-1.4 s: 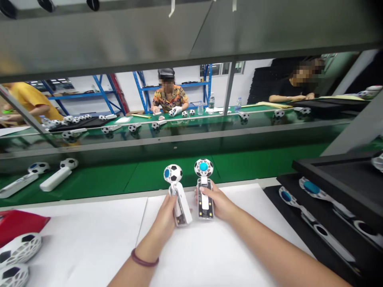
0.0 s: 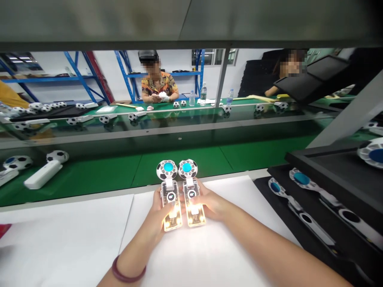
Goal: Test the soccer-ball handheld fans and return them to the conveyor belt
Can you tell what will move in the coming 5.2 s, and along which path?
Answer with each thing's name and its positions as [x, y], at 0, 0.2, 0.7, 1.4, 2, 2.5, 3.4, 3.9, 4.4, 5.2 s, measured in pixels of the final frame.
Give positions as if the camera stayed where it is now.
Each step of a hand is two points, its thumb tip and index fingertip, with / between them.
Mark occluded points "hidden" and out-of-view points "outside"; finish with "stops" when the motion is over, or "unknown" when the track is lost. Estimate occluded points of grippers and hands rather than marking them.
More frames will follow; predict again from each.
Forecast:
soccer-ball handheld fan: [169, 194] [170, 194] [169, 193] [168, 195] [170, 194] [168, 192] hidden hidden [158, 153] [191, 141]
soccer-ball handheld fan: [191, 191] [191, 192] [192, 192] [191, 193] [191, 190] [191, 187] [299, 167] [249, 147] [228, 138] [287, 137]
soccer-ball handheld fan: [47, 170] [47, 170] [47, 170] [47, 170] [47, 170] [47, 170] [47, 170] [47, 170] [47, 170] [132, 157]
right hand: [190, 203]/[186, 179] [189, 202]/[186, 180] [189, 202]/[186, 182] [190, 202]/[187, 185] [189, 203]/[189, 174] [188, 198]/[193, 170] [308, 172]/[246, 162] unknown

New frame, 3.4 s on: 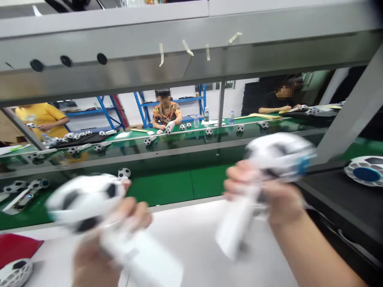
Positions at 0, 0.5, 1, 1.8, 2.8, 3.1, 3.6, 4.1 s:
soccer-ball handheld fan: hidden hidden [167, 176] [244, 160] stops
soccer-ball handheld fan: [260, 187] [235, 171] [223, 162] [257, 164] stops
soccer-ball handheld fan: [102, 189] [102, 189] [102, 189] [102, 189] [116, 166] hidden [177, 165] hidden
soccer-ball handheld fan: [124, 176] [124, 176] [124, 176] [145, 179] [167, 163] [180, 153] [207, 171] [195, 187]

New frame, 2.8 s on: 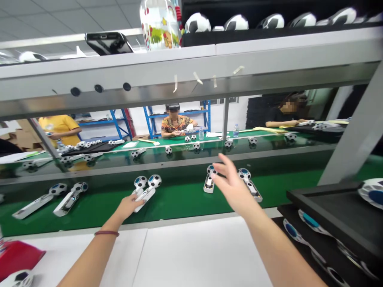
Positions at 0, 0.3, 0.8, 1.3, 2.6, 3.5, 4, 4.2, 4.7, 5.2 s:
soccer-ball handheld fan: [149, 178] [176, 162] [194, 183] [189, 205] [181, 212] [182, 215] stops
soccer-ball handheld fan: [174, 176] [188, 167] [216, 187] [202, 202] [199, 207] [198, 209] stops
right hand: [212, 174]/[220, 155] [196, 183]/[202, 167] [213, 173]/[207, 168] [204, 176]/[192, 187] [196, 218]/[196, 206] [196, 219]/[193, 207] [195, 221]/[194, 206] [195, 221]/[194, 207] [194, 227]/[195, 207] [195, 226]/[195, 207]

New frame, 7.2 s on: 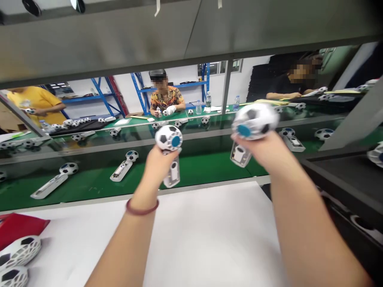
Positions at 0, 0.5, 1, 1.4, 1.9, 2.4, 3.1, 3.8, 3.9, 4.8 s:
soccer-ball handheld fan: [171, 153] [190, 144] stops
soccer-ball handheld fan: [124, 166] [124, 166] [143, 156] [149, 156] [178, 129] [177, 166] [173, 177] [175, 180] stops
soccer-ball handheld fan: hidden [161, 157] [150, 162] [157, 162] [197, 152] [204, 165] [193, 170] [194, 181] stops
left hand: [178, 152]/[174, 148] [176, 164]/[173, 159] [151, 169]/[143, 157] [158, 168]/[152, 164] [196, 177]/[182, 156] [185, 170]/[168, 151] [182, 186]/[176, 176] [182, 188]/[178, 178] stops

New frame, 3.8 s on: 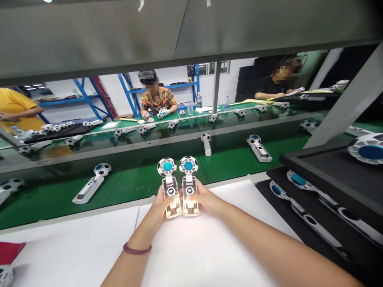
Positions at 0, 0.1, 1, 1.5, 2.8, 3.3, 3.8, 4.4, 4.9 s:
soccer-ball handheld fan: [169, 187] [170, 188] [173, 188] [172, 188] hidden [157, 159] [158, 153] [181, 143] [181, 143]
soccer-ball handheld fan: [190, 186] [190, 186] [190, 187] [189, 187] [205, 170] [217, 153] [227, 138] [222, 141] [222, 141]
soccer-ball handheld fan: [92, 183] [92, 183] [92, 183] [92, 183] [92, 183] [92, 183] [133, 173] [156, 167] [193, 146]
left hand: [178, 193]/[173, 183] [178, 193]/[173, 183] [178, 193]/[173, 182] [180, 198]/[173, 183] [154, 182]/[157, 166] unknown
right hand: [187, 197]/[186, 179] [187, 198]/[186, 180] [187, 196]/[186, 180] [188, 202]/[187, 180] [202, 179]/[194, 165] unknown

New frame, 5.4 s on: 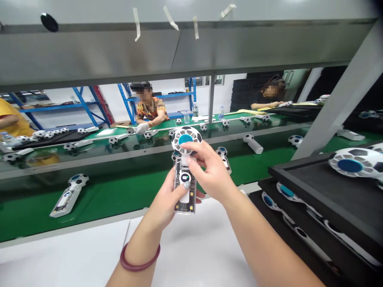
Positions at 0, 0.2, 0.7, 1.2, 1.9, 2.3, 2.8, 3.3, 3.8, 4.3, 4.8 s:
soccer-ball handheld fan: [186, 170] [188, 169] [190, 169] [190, 169] [191, 169] [193, 170] [196, 173] [198, 175] [197, 178] stops
left hand: [191, 179]/[189, 163] [193, 179]/[188, 161] [197, 179]/[189, 163] [197, 181]/[190, 164] [199, 187]/[190, 163] [204, 189]/[194, 162] [205, 190]/[192, 160] [207, 194]/[194, 159] [207, 191]/[191, 160] [207, 192]/[191, 160] [205, 195]/[189, 160]
right hand: [190, 160]/[180, 147] [191, 159]/[184, 148] [191, 162]/[184, 150] [192, 162]/[184, 149] [194, 161]/[188, 147] [196, 161]/[190, 147] [201, 162]/[190, 150] [204, 163]/[191, 147] stops

